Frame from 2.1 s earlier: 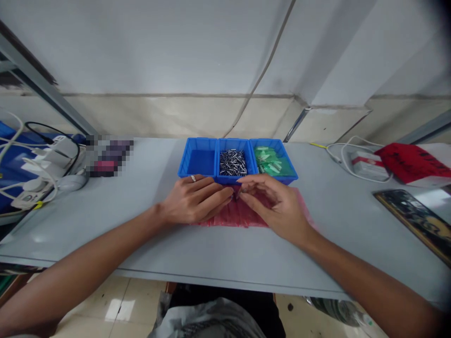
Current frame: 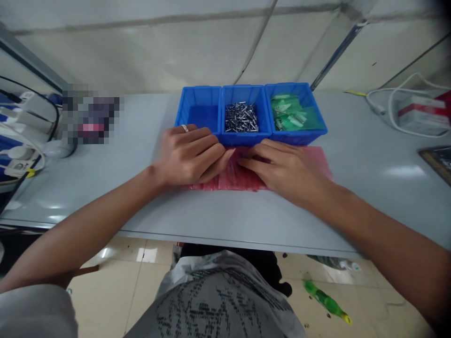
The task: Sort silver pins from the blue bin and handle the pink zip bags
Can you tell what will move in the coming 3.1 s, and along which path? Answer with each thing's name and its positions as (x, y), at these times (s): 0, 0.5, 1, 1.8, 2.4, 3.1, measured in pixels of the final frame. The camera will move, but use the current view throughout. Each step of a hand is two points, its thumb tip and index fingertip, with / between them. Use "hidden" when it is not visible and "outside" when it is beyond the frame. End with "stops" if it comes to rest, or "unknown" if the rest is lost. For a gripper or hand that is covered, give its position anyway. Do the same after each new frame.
left hand: (227, 153)/(209, 161) (232, 158)/(230, 153) (235, 161)/(236, 157) (232, 157)/(232, 156) (230, 154)/(206, 166) (239, 163)/(236, 156)
right hand: (250, 166)/(240, 165) (256, 157)/(251, 156) (250, 161)/(250, 156) (255, 158)/(255, 152) (252, 168)/(236, 165) (254, 158)/(252, 154)

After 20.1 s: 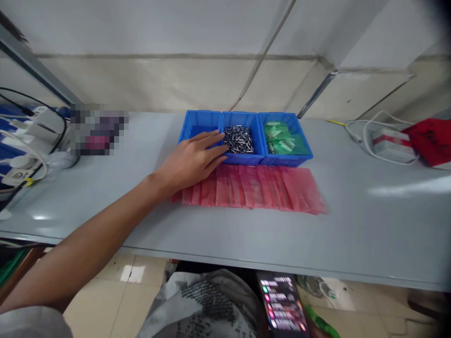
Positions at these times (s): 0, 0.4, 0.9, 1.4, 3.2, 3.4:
black smartphone: hidden (239, 287) (241, 290) (252, 293) (250, 273) (250, 273)

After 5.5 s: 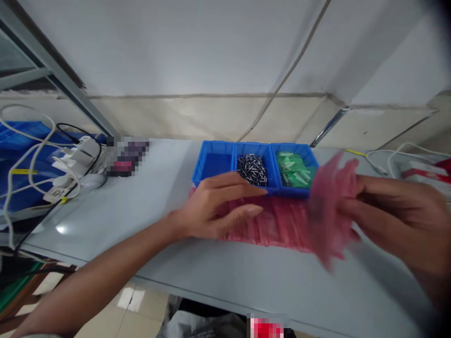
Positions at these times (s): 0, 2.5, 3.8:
pink zip bag: (331, 210) (262, 170) (218, 164)
left hand: (257, 213)/(268, 199) (240, 175)/(232, 172) (234, 183)/(230, 160)
right hand: (326, 203)/(331, 203) (293, 213)/(274, 205) outside

